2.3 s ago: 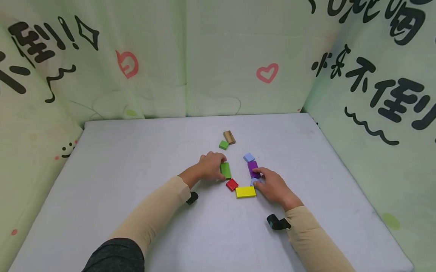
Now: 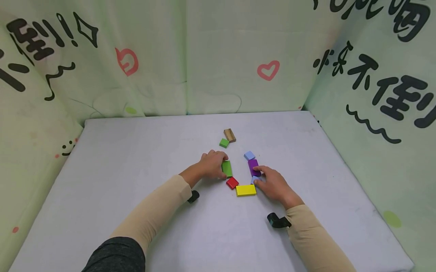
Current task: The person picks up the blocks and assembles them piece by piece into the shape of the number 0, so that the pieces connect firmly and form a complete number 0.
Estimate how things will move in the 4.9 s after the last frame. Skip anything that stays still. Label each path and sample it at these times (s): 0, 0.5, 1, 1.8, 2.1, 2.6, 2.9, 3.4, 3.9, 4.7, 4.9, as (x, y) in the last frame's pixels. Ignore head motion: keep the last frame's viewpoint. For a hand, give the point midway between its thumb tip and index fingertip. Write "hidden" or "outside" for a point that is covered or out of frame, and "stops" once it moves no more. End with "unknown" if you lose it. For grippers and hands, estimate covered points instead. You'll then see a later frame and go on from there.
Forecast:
left hand: (233, 167) (233, 167) (234, 166) (235, 161) (234, 155) (231, 146) (231, 145) (231, 142) (232, 142) (232, 146) (232, 147)

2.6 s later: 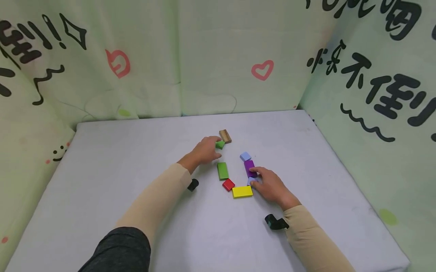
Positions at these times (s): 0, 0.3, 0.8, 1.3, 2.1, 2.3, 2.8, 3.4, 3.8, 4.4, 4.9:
small green square block: (220, 144) (220, 144) (220, 144) (221, 144) (221, 149) (221, 150) (221, 152) (222, 153) stops

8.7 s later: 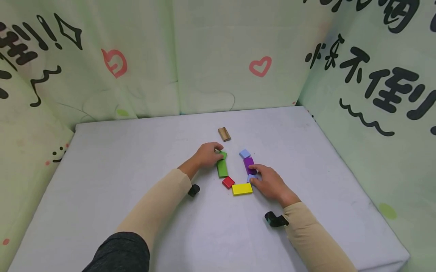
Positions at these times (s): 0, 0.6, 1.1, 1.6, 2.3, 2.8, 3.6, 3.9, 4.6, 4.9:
left hand: (229, 152) (231, 158) (231, 164) (233, 169) stops
right hand: (255, 172) (255, 172) (255, 172) (255, 172) (255, 172) (254, 172) (254, 171) (254, 168) (245, 152) (242, 145)

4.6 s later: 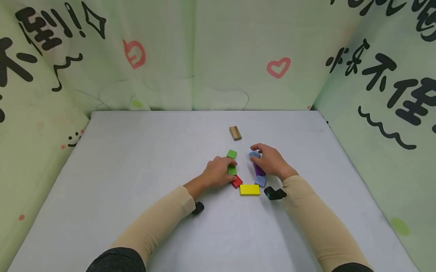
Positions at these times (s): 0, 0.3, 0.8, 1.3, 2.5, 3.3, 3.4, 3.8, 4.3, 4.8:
right hand: (256, 153) (253, 145) (248, 138) (243, 136) (242, 133) (243, 135) stops

